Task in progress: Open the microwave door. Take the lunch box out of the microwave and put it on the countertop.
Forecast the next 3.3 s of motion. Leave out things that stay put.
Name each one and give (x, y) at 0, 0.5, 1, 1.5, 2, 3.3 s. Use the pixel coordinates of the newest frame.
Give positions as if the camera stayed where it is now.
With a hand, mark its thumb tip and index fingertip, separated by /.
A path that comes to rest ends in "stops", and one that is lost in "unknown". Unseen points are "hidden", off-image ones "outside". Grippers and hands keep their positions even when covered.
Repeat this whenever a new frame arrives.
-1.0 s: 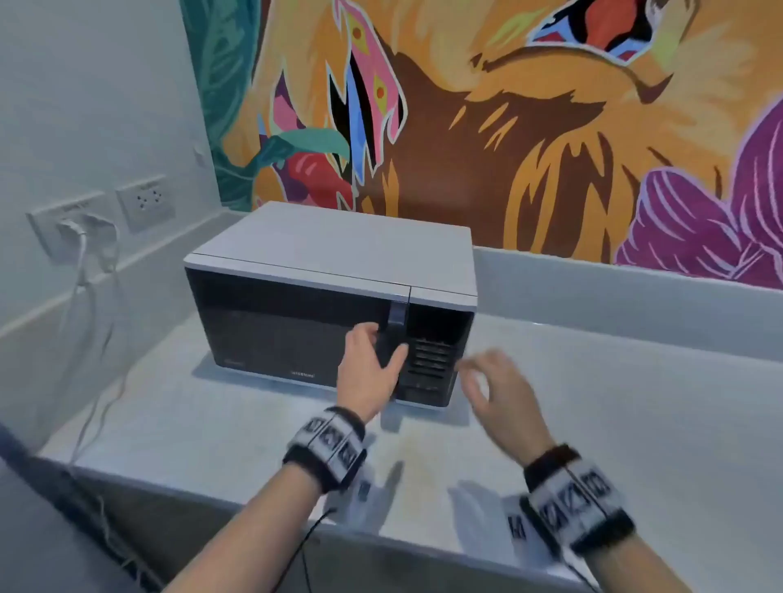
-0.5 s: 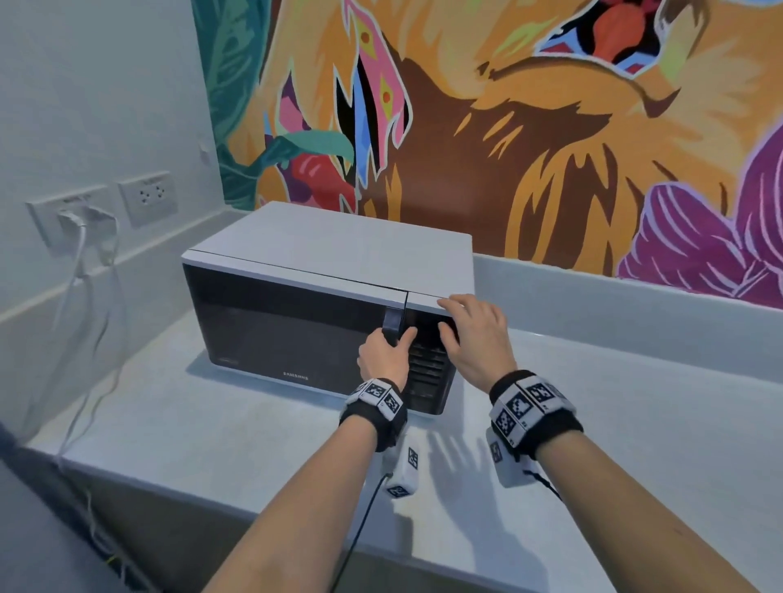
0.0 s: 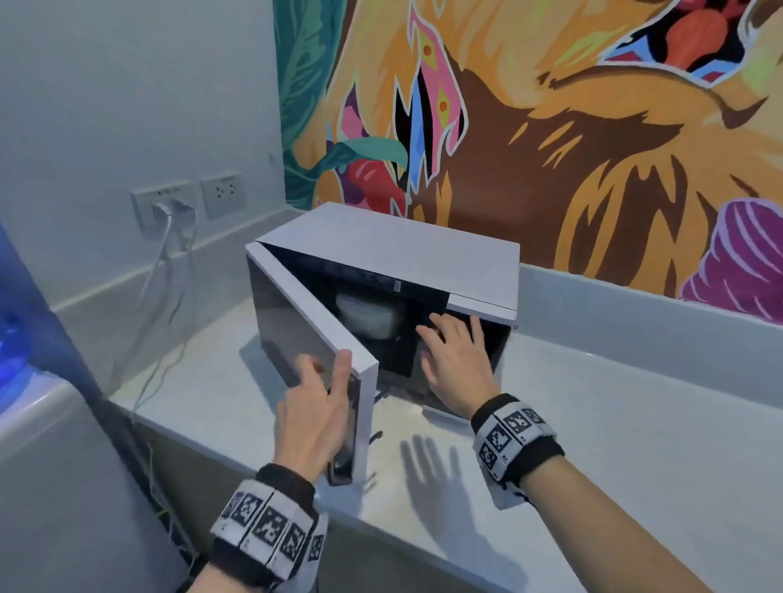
black microwave door: (306, 352) (203, 352) (195, 344) stops
translucent lidded lunch box: (368, 312) (368, 312) (368, 312) (367, 317) (363, 342) (576, 430)
left hand: (350, 352)/(337, 375) (222, 403)/(172, 370) (362, 331)/(362, 310) (353, 308)/(344, 314) (355, 336)/(321, 322) (559, 428)/(524, 396)
right hand: (426, 361)/(422, 338) (363, 338)/(380, 322) (386, 319)/(392, 320) (386, 317)/(391, 320) (380, 351)/(402, 342) (603, 447)/(630, 439)

